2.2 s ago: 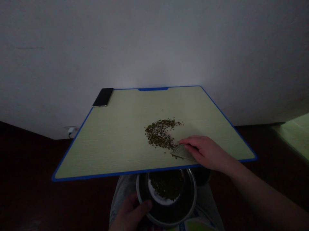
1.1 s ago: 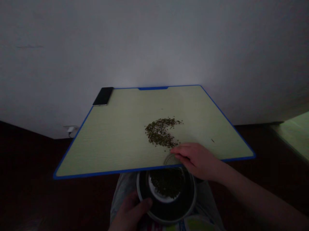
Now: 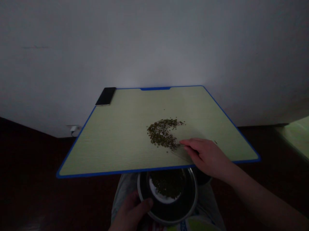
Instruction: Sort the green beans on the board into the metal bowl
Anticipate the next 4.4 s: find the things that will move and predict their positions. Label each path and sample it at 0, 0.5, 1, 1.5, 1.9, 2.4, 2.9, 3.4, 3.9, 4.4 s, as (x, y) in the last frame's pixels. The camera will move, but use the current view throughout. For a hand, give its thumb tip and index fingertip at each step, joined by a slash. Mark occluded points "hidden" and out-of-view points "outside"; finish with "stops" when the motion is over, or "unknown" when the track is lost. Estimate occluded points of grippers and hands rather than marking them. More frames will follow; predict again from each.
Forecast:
clear plastic scraper: (181, 151) (182, 150) (181, 149) (181, 148) (179, 148) (177, 148) (170, 145) (162, 148) (160, 164) (182, 160)
right hand: (186, 147)/(178, 144) (187, 145)/(179, 142) (185, 144)/(178, 142) (185, 144)/(178, 141) (183, 144)/(176, 142) (180, 144)/(173, 141) (173, 141)/(167, 137) (166, 143)/(159, 141) (166, 160)/(157, 158) (192, 159)/(181, 155)

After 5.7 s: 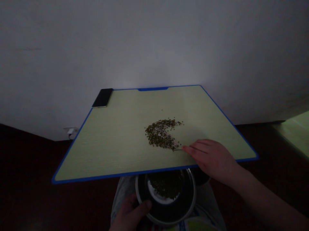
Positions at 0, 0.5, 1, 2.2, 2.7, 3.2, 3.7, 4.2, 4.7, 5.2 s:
clear plastic scraper: (181, 150) (183, 148) (183, 145) (184, 145) (182, 147) (182, 148) (181, 146) (175, 144) (178, 148) (181, 154)
right hand: (191, 152)/(182, 149) (196, 150)/(185, 146) (195, 148)/(187, 144) (196, 147)/(187, 142) (195, 151)/(185, 146) (195, 152)/(184, 147) (193, 150)/(182, 145) (186, 146)/(176, 143) (189, 149)/(179, 146) (193, 154)/(183, 151)

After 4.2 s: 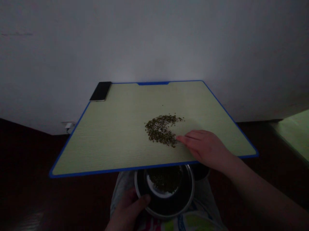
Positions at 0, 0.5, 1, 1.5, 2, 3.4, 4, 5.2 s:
clear plastic scraper: (176, 141) (178, 145) (181, 150) (179, 148) (176, 146) (170, 163) (180, 147) (178, 146)
right hand: (187, 142)/(176, 139) (189, 146)/(179, 142) (194, 151)/(183, 147) (191, 151)/(181, 147) (189, 148)/(178, 144) (181, 167)/(171, 161) (185, 148)/(178, 142) (183, 145)/(176, 141)

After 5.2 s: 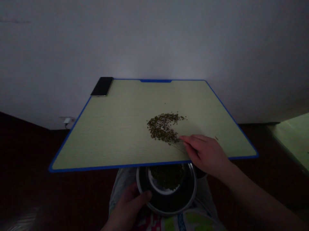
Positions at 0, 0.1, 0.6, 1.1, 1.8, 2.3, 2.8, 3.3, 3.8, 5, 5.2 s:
clear plastic scraper: (180, 144) (180, 144) (178, 144) (178, 146) (175, 150) (175, 150) (173, 151) (169, 158) (171, 156) (180, 141) (179, 144)
right hand: (185, 143)/(178, 139) (185, 143)/(178, 138) (183, 143)/(175, 138) (184, 144)/(176, 140) (182, 146)/(173, 144) (183, 147)/(173, 145) (179, 147)/(169, 144) (175, 152)/(165, 152) (181, 157)/(171, 154) (188, 144)/(180, 137) (186, 148)/(178, 140)

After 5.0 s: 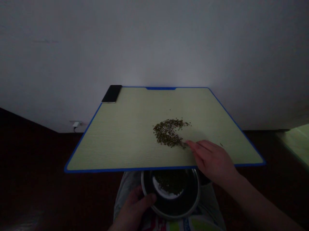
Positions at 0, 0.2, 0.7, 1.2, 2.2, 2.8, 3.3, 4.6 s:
clear plastic scraper: (185, 146) (184, 149) (186, 144) (177, 140) (167, 155) (190, 147) (192, 149) (185, 149)
metal bowl: (170, 189) (170, 188) (169, 185) (169, 187) (169, 187) (169, 184) stops
right hand: (194, 150)/(185, 142) (192, 153)/(183, 145) (192, 142)/(184, 138) (181, 137)/(174, 134) (177, 155)/(166, 152) (197, 147)/(188, 142) (199, 148)/(190, 144) (192, 149)/(183, 145)

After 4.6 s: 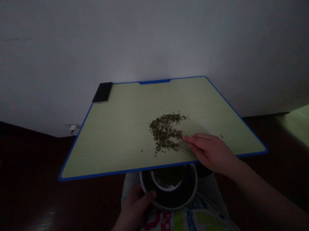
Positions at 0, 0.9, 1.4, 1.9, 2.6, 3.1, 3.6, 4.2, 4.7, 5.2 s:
clear plastic scraper: (184, 144) (182, 143) (180, 147) (179, 148) (176, 148) (171, 146) (168, 146) (169, 146) (167, 149) (163, 147)
right hand: (190, 145)/(182, 141) (187, 141)/(179, 138) (188, 145)/(179, 142) (185, 145)/(177, 141) (180, 146)/(172, 141) (175, 144)/(167, 139) (171, 144)/(164, 140) (172, 143)/(165, 139) (170, 146)/(164, 142) (166, 142)/(160, 138)

